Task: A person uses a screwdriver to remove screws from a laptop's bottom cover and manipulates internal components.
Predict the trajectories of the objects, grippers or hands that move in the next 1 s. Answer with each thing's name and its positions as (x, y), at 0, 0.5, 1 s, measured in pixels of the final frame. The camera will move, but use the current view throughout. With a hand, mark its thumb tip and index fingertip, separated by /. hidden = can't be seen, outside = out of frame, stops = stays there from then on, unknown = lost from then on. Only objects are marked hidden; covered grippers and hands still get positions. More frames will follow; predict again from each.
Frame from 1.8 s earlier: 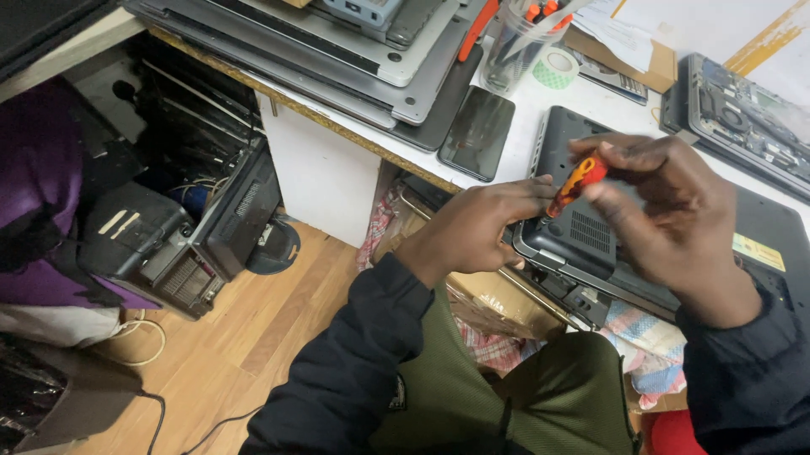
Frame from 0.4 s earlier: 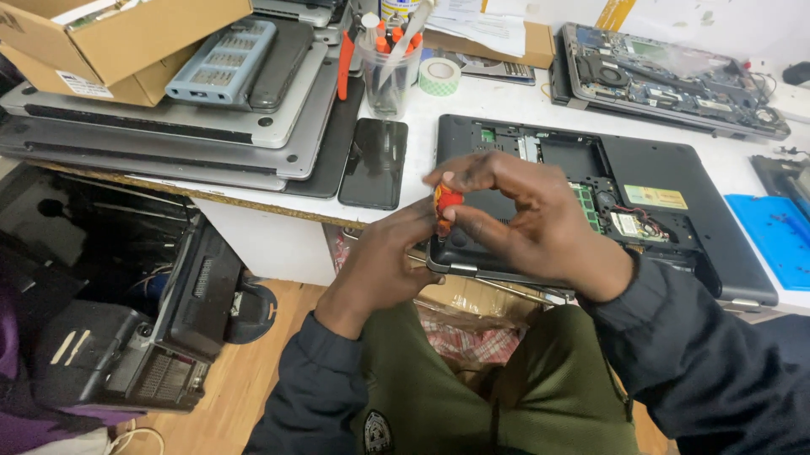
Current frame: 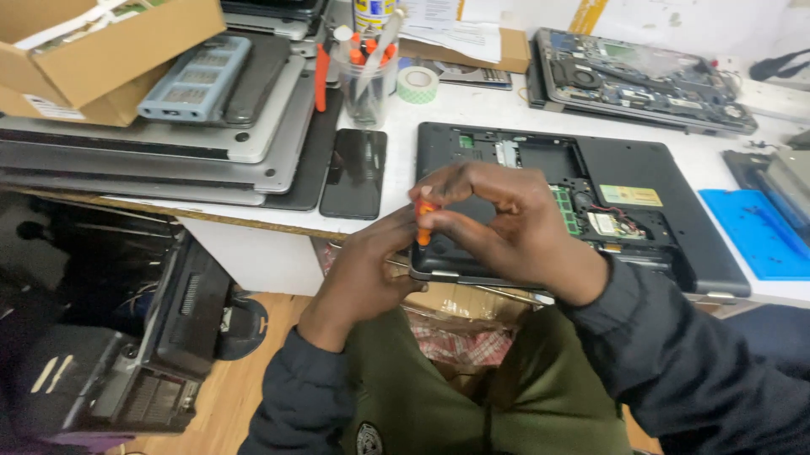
orange and red screwdriver: (425, 216) (441, 204) (463, 202)
right hand: (425, 226)/(448, 214) (427, 220)/(441, 193) (469, 227)/(443, 189)

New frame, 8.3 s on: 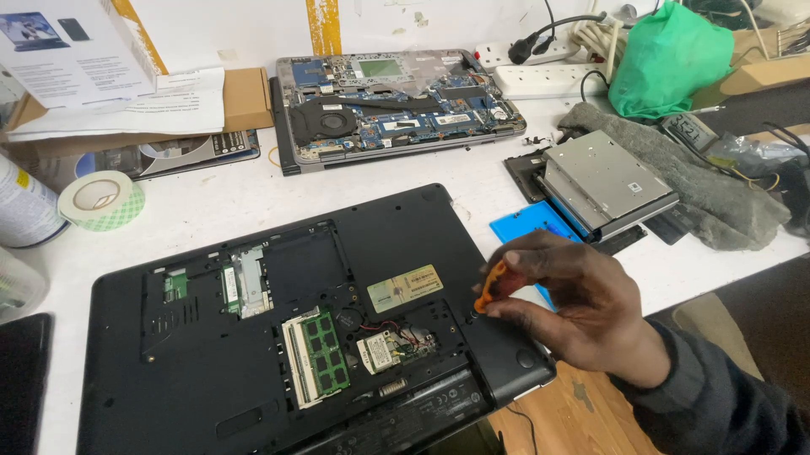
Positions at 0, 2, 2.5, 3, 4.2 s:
orange and red screwdriver: (495, 286) (486, 273) (498, 281) (485, 296) (485, 299)
black laptop with open bottom panel: (304, 329) (304, 329) (304, 329) (324, 333) (327, 355)
right hand: (501, 314)/(514, 264) (489, 305)/(505, 270) (516, 290)/(507, 274) (508, 314)/(488, 276) (510, 305)/(513, 280)

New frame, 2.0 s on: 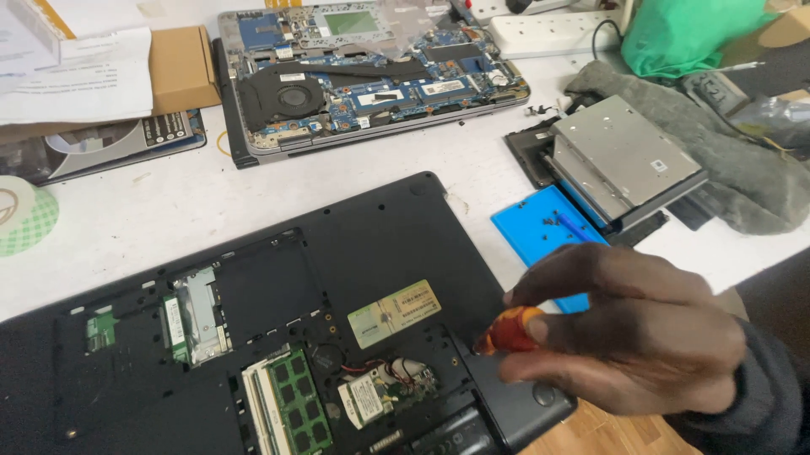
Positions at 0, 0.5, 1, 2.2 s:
orange and red screwdriver: (509, 332) (540, 380) (516, 388) (506, 361)
black laptop with open bottom panel: (285, 354) (285, 354) (303, 366) (304, 424)
right hand: (514, 375)/(538, 335) (567, 394)/(553, 369) (549, 411)/(522, 364) (539, 369)/(546, 343)

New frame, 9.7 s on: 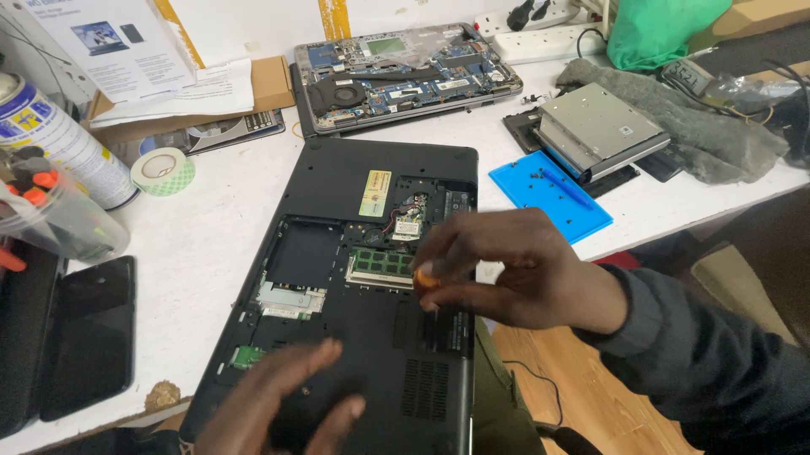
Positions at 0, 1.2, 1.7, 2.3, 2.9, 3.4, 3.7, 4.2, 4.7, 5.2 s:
orange and red screwdriver: (425, 279) (425, 280) (418, 280) (420, 284) (429, 286) (420, 273) (427, 267) (469, 247) (611, 153) (604, 146)
black laptop with open bottom panel: (354, 291) (354, 291) (354, 291) (354, 291) (348, 286) (347, 282) (351, 278) (356, 271) stops
left hand: (356, 401)/(337, 344) (436, 301)/(433, 193) (445, 309)/(433, 197) (444, 313)/(427, 190) (421, 423)/(413, 326) (423, 407)/(411, 335) (405, 388)/(410, 342) (403, 379)/(408, 343) (399, 371)/(407, 344) (409, 379)/(413, 342)
right hand: (432, 303)/(433, 284) (442, 289)/(432, 275) (421, 307)/(428, 281) (421, 312)/(437, 288) (419, 318)/(441, 286) (422, 298)/(428, 272) (420, 300)/(431, 269) (463, 272)/(489, 231) (609, 154)/(630, 122) (608, 140)/(625, 114)

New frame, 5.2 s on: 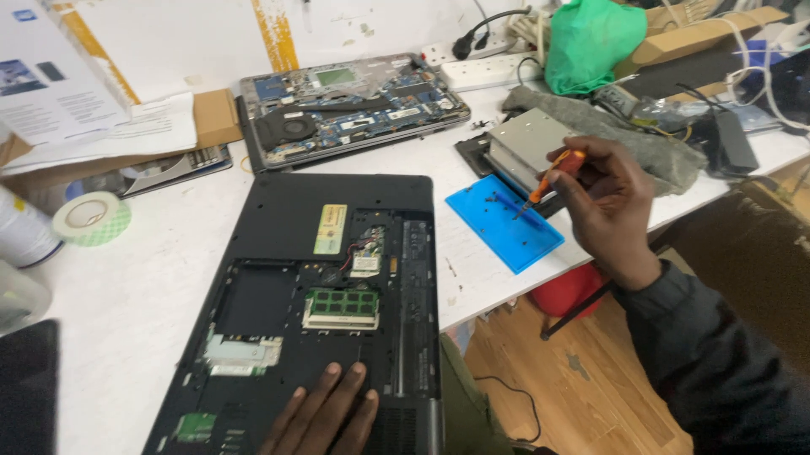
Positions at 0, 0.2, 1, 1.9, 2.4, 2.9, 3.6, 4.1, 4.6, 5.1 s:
orange and red screwdriver: (552, 178) (539, 187) (413, 227) (412, 230) (401, 237) (372, 263) (386, 259) (381, 261) (379, 252) (394, 246)
black laptop with open bottom panel: (316, 316) (315, 321) (303, 326) (304, 327) (305, 328) (304, 332) (304, 332) (299, 342) (287, 353) (294, 338)
left hand: (380, 433)/(381, 391) outside/(385, 393) (379, 451)/(382, 398) (378, 443)/(382, 397) (379, 443)/(382, 399) (382, 446)/(381, 402) (391, 453)/(382, 400) outside/(382, 397) outside/(373, 406) outside/(377, 404)
right hand: (555, 172)/(568, 147) (544, 182)/(558, 151) (417, 230)/(415, 193) (414, 235)/(412, 197) (403, 251)/(407, 210) (381, 282)/(379, 257) (384, 274)/(389, 251) (391, 254)/(380, 237) (393, 271)/(385, 235) (385, 267)/(398, 234)

